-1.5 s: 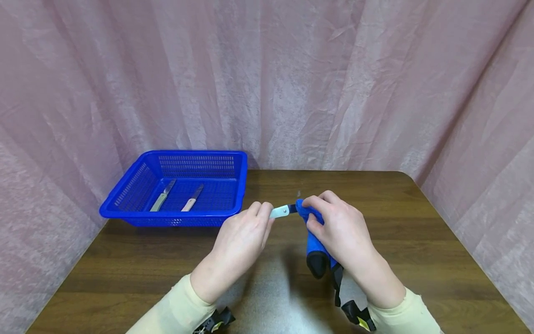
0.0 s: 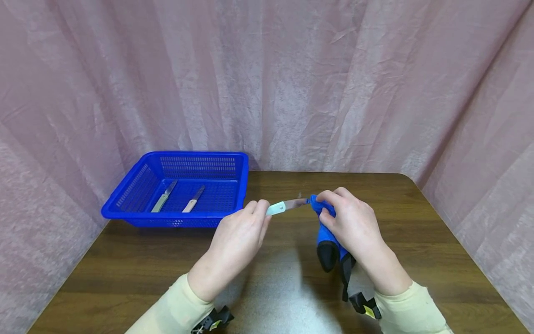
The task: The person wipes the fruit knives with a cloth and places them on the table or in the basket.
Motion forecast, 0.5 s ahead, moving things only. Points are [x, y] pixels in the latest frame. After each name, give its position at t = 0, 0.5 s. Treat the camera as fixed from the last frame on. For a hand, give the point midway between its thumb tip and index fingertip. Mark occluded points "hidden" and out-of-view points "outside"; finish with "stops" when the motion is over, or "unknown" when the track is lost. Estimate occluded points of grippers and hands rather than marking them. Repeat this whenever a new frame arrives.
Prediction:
mint-handled fruit knife: [282, 207] [260, 194]
left hand: [264, 215] [243, 205]

